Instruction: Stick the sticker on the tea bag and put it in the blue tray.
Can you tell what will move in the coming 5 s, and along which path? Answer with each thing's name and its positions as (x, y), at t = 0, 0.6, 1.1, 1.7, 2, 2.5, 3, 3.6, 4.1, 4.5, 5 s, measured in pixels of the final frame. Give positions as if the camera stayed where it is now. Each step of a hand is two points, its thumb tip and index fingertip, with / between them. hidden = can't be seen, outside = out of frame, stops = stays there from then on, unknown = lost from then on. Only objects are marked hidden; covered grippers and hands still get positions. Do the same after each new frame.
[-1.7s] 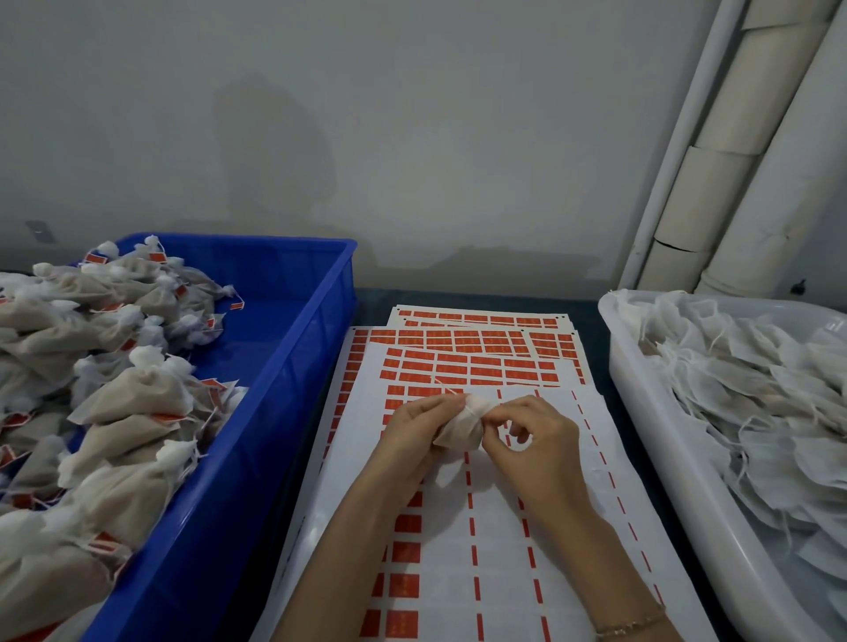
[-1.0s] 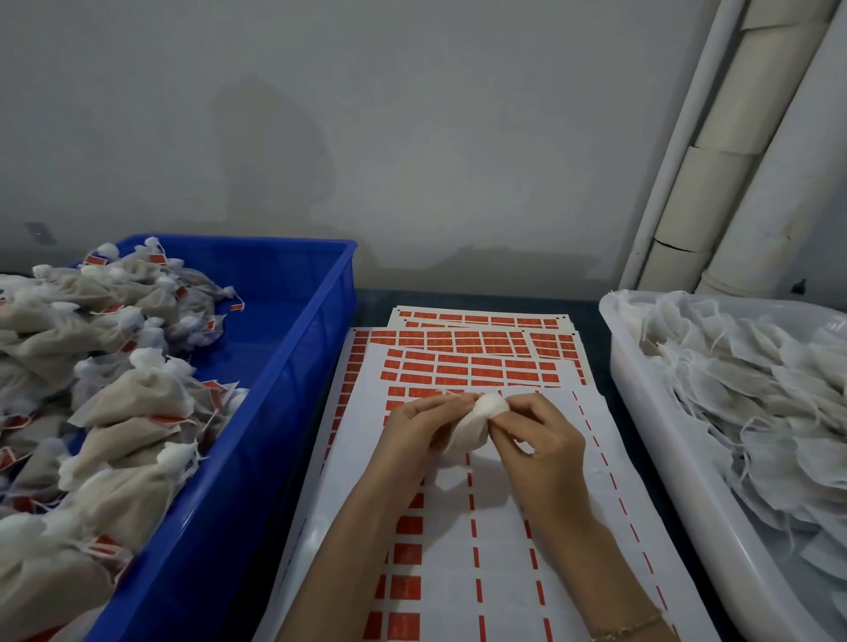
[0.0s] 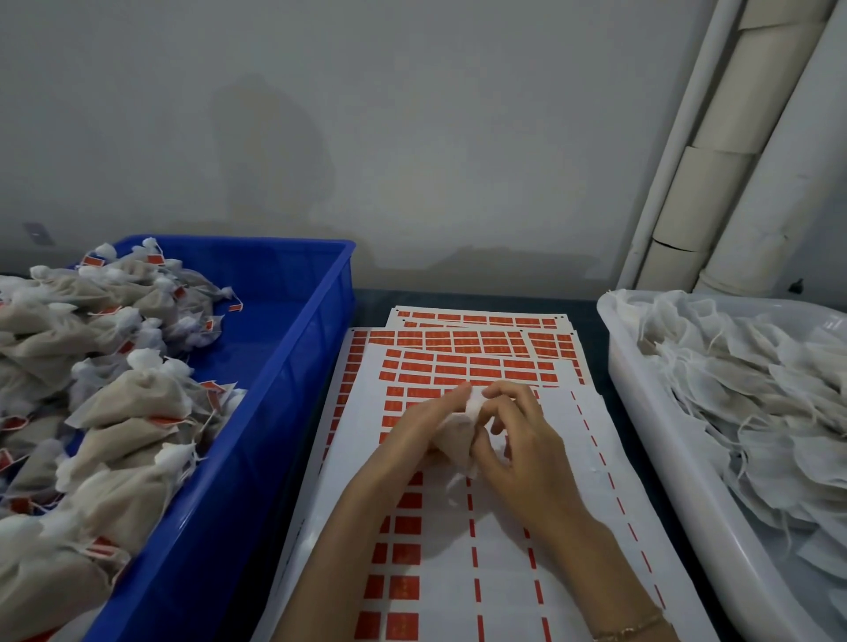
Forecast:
white drawstring tea bag: (459, 436) (455, 436) (452, 437) (454, 434) (433, 437) (406, 390) (413, 391) (420, 393) (427, 394) stops
left hand: (472, 372)/(479, 386) (480, 406)/(477, 400) (456, 396)/(466, 408) (458, 391)/(469, 399) (454, 397)/(460, 405) (422, 367)/(438, 367) (450, 407)/(449, 384) (464, 408)/(459, 378) (467, 408)/(461, 389) (467, 407)/(463, 393) (461, 403)/(459, 391)
right hand: (463, 427)/(471, 403) (482, 418)/(484, 420) (488, 414)/(493, 416) (508, 403)/(512, 401) (490, 404)/(491, 401) (464, 388)/(470, 359) (464, 415)/(474, 380) (470, 374)/(470, 399) (473, 375)/(467, 392) (471, 379)/(464, 394) (471, 378)/(469, 401)

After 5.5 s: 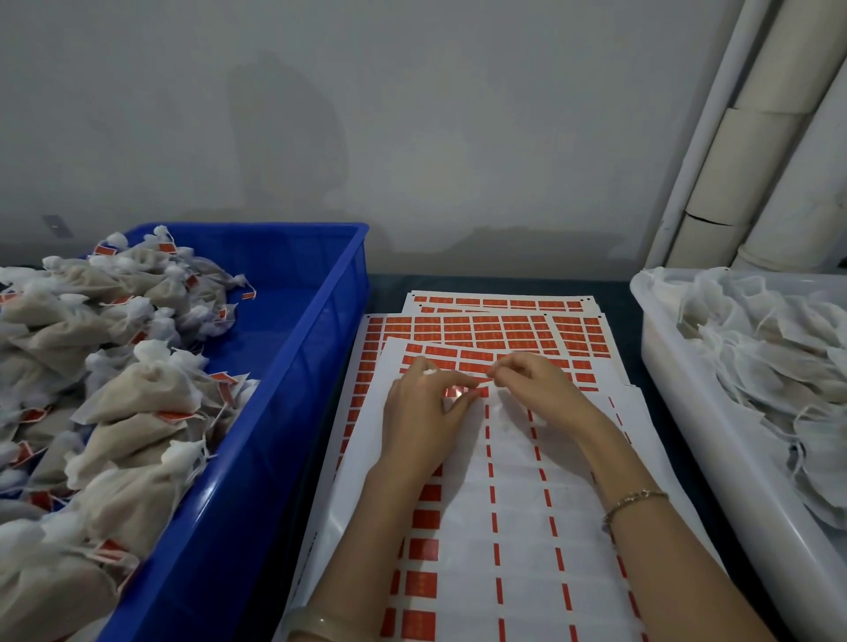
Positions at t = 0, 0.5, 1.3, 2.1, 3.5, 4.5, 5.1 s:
white drawstring tea bag: (434, 377) (445, 382) (441, 380) (389, 377) (473, 421) (499, 424) (486, 412)
small red sticker: (474, 392) (485, 394) (488, 395) (448, 376) (567, 398) (560, 395) (543, 401)
left hand: (477, 388)/(471, 373) (490, 401)/(481, 377) (492, 397)/(482, 381) (433, 362)/(426, 357) (470, 379)/(481, 366) (549, 428)/(553, 427) (533, 401)/(535, 399)
right hand: (490, 367)/(486, 373) (490, 403)/(497, 371) (490, 401)/(496, 369) (493, 401)/(496, 371) (562, 376)/(553, 374) (554, 391)/(560, 387) (537, 399)/(544, 390)

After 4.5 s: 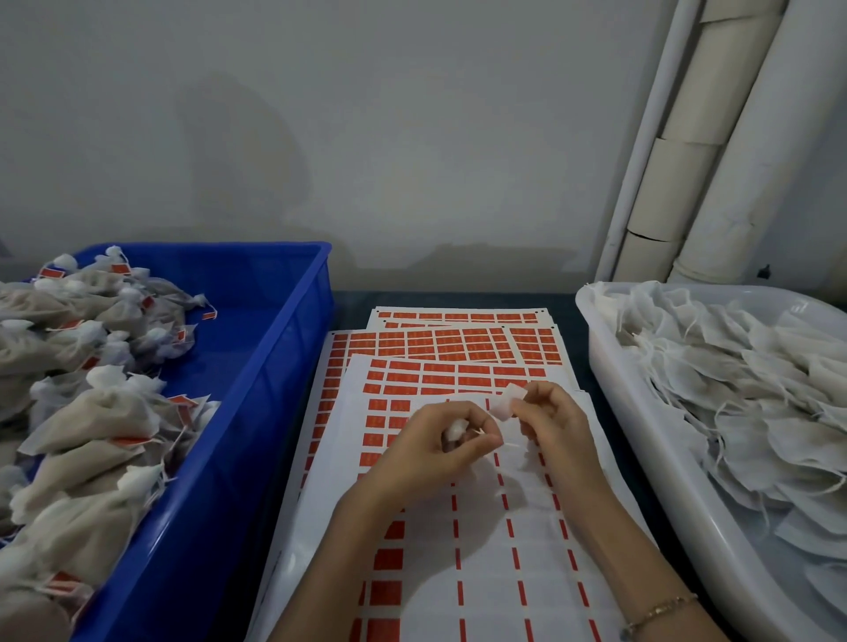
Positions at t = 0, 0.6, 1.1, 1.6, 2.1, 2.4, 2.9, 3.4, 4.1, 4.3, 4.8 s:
white drawstring tea bag: (457, 433) (445, 422) (444, 421) (431, 421) (440, 436) (439, 435) (440, 448) (435, 456) (434, 447) (438, 450) (442, 452)
small red sticker: (507, 402) (491, 407) (488, 409) (476, 404) (489, 410) (488, 407) (486, 414) (478, 417) (479, 423) (482, 426) (484, 429)
left hand: (503, 434)/(506, 432) (489, 409)/(489, 407) (489, 412)/(481, 407) (474, 394)/(470, 404) (482, 400)/(482, 415) (481, 405)/(483, 409) (475, 409)/(479, 418) (464, 404)/(465, 422) (466, 397)/(466, 411) (474, 399)/(471, 417) (480, 417)/(478, 424)
right hand: (508, 399)/(514, 395) (493, 407)/(499, 399) (486, 411)/(492, 401) (518, 380)/(499, 387) (494, 408)/(491, 399) (505, 399)/(491, 393) (494, 406)/(491, 401) (486, 412)/(483, 408) (484, 410)/(481, 400) (482, 413)/(481, 412) (482, 416)/(482, 416)

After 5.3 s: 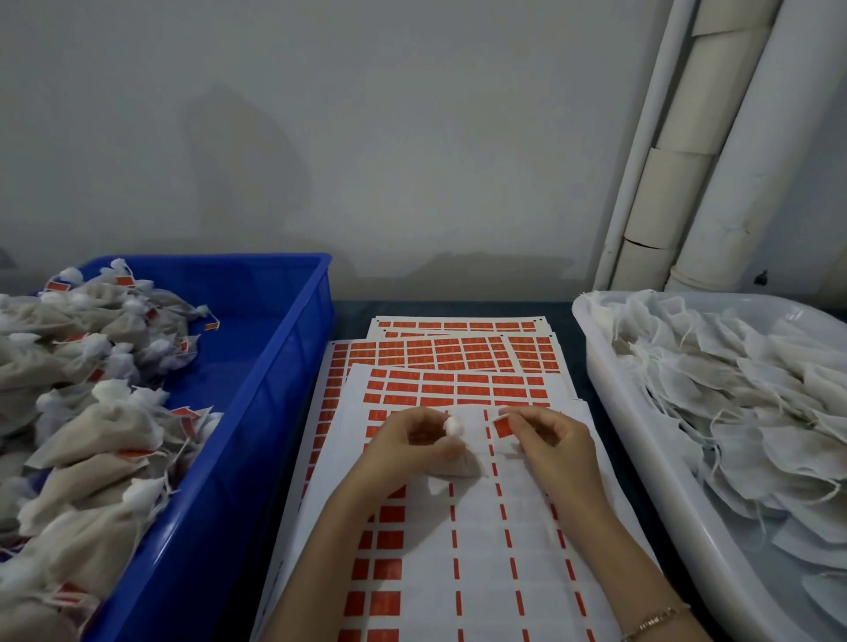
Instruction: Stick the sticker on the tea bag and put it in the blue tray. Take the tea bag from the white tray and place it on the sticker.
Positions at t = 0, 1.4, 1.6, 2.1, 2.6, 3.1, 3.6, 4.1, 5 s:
white drawstring tea bag: (454, 451) (213, 388) (238, 400) hidden hidden hidden hidden hidden hidden
white drawstring tea bag: hidden hidden hidden hidden hidden (712, 438) (738, 439) (671, 375) (438, 488)
left hand: (466, 436)/(459, 419) (200, 367)/(210, 357) (204, 348)/(220, 325) (587, 371)/(601, 378) (681, 422)/(678, 407) (714, 384)/(703, 386) (711, 414)/(705, 409) (687, 325)/(683, 345) (449, 424)/(448, 441)
right hand: (507, 412)/(507, 411) (203, 356)/(207, 338) (238, 366)/(235, 358) (595, 402)/(585, 404) (689, 450)/(688, 447) (732, 402)/(720, 397) (758, 392)/(751, 393) (711, 296)/(705, 296) (444, 437)/(446, 437)

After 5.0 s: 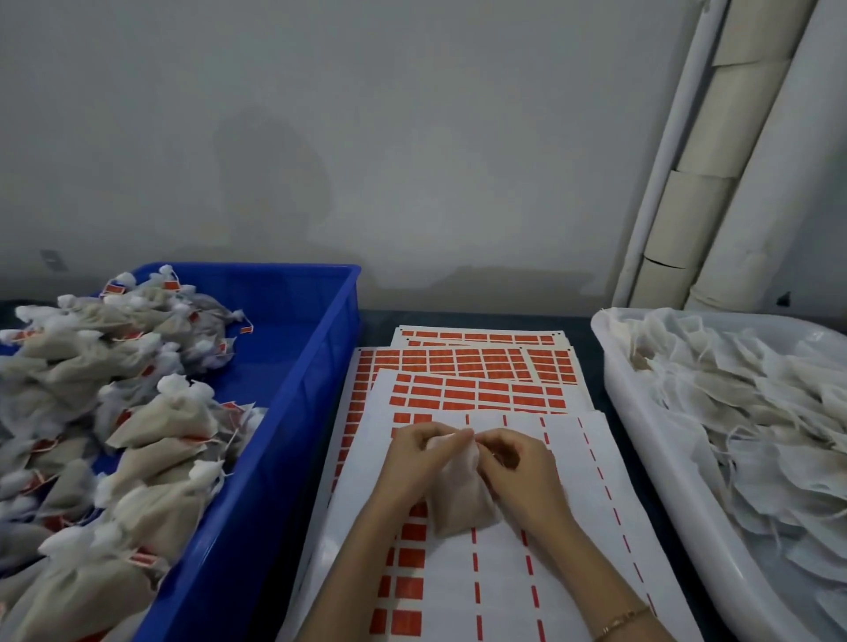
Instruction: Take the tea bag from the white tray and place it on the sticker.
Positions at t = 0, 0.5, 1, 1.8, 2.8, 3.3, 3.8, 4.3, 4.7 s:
white drawstring tea bag: (459, 488) (460, 487) (459, 482) (492, 457) (455, 422) (473, 419) (468, 440) (462, 448) (474, 448)
right hand: (465, 440)/(467, 440) (481, 433)/(481, 436) (495, 426)/(499, 433) (546, 390)/(532, 377) (484, 437)/(484, 438) (470, 431)/(469, 419) (480, 424)/(481, 419) (483, 433)/(479, 427) (486, 436)/(488, 419)

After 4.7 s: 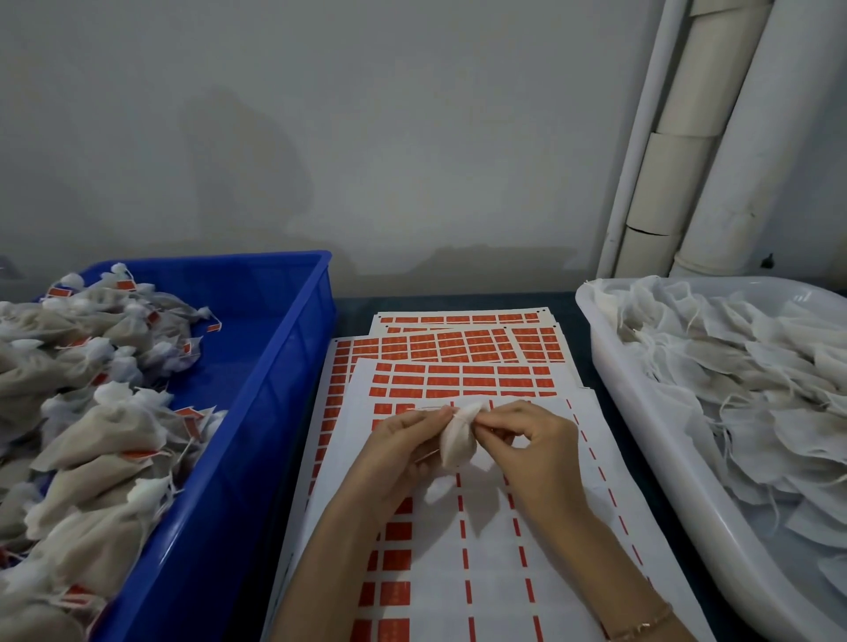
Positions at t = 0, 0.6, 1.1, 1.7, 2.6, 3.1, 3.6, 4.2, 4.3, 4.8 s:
white drawstring tea bag: (458, 438) (442, 443) (442, 453) (444, 462) (425, 480) (347, 516) (325, 571) (333, 595) (340, 595) (340, 608)
mostly used sheet of red stickers: (487, 516) (487, 516) (487, 516) (487, 516) (487, 516) (489, 483) (489, 461) (494, 476) stops
left hand: (454, 408)/(468, 414) (458, 415)/(466, 411) (443, 409)/(458, 419) (447, 410)/(455, 415) (437, 426)/(452, 427) (345, 456)/(378, 457) (374, 537)/(396, 535) outside/(400, 589) outside/(405, 585) outside/(409, 601)
right hand: (470, 425)/(472, 406) (456, 433)/(461, 413) (450, 437)/(456, 419) (462, 428)/(471, 425) (478, 498)/(490, 447) (479, 485)/(486, 423) (420, 507)/(419, 437) outside/(410, 561) outside/(407, 566) outside/(405, 592)

